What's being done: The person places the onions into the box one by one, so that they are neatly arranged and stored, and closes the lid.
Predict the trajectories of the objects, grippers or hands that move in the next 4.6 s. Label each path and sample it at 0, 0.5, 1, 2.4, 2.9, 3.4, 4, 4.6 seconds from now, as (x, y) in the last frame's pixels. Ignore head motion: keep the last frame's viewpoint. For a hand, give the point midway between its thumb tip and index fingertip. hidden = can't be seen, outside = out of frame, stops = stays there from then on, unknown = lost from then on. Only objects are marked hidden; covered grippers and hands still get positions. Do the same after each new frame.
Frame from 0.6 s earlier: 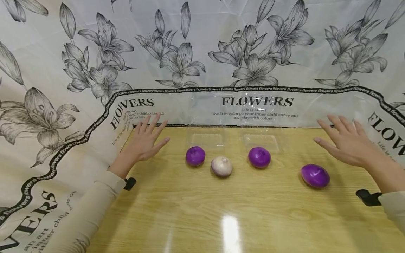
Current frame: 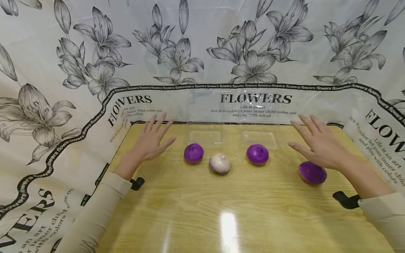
left hand: (180, 129) (184, 128) (185, 129) (187, 129) (189, 133) (191, 135) stops
right hand: (297, 132) (279, 137) (263, 143) (235, 153) (231, 158) (227, 159) stops

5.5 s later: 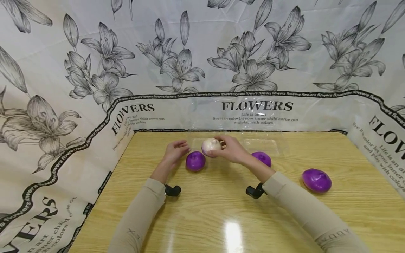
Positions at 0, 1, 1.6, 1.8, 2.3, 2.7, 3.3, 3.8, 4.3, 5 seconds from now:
white onion: (211, 147) (207, 140) (202, 138) (201, 139) stops
right hand: (217, 145) (213, 137) (209, 136) (208, 136) (205, 138) (205, 138) (204, 138) (204, 139) (207, 137) (211, 138)

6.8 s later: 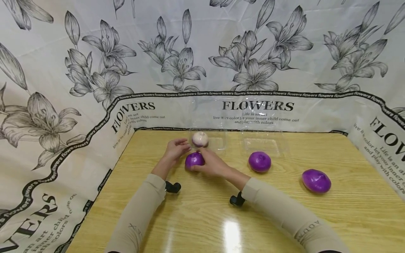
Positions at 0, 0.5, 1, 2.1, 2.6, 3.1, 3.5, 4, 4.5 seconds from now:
purple onion: (195, 161) (194, 162) (197, 161) (210, 149) (215, 144) (218, 142) (218, 138) stops
right hand: (200, 158) (199, 161) (201, 160) (215, 150) (220, 146) (222, 142) stops

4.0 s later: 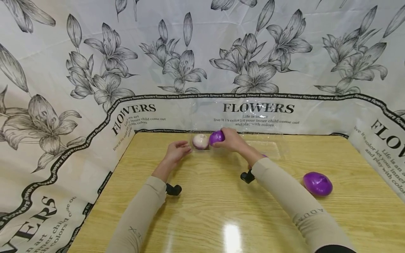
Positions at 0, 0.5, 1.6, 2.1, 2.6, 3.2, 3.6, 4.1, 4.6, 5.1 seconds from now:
right hand: (222, 140) (222, 142) (221, 141) (228, 132) (234, 120) (234, 115) (233, 114) (235, 114) (235, 120) (234, 128)

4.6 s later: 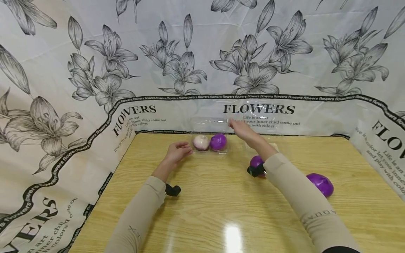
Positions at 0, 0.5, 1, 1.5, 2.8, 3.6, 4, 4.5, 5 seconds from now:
right hand: (235, 121) (235, 129) (236, 137) (235, 142) (233, 149) stops

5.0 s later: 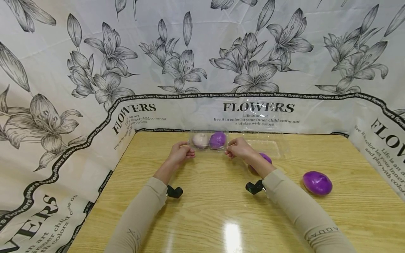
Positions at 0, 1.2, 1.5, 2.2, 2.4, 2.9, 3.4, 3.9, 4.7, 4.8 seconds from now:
left hand: (196, 145) (193, 144) (191, 144) (202, 145) (210, 146) (227, 144) (239, 143) (248, 146) stops
right hand: (234, 146) (237, 145) (240, 148) (262, 155) (273, 157) (301, 159) (323, 167) (325, 176) (319, 178) (318, 177)

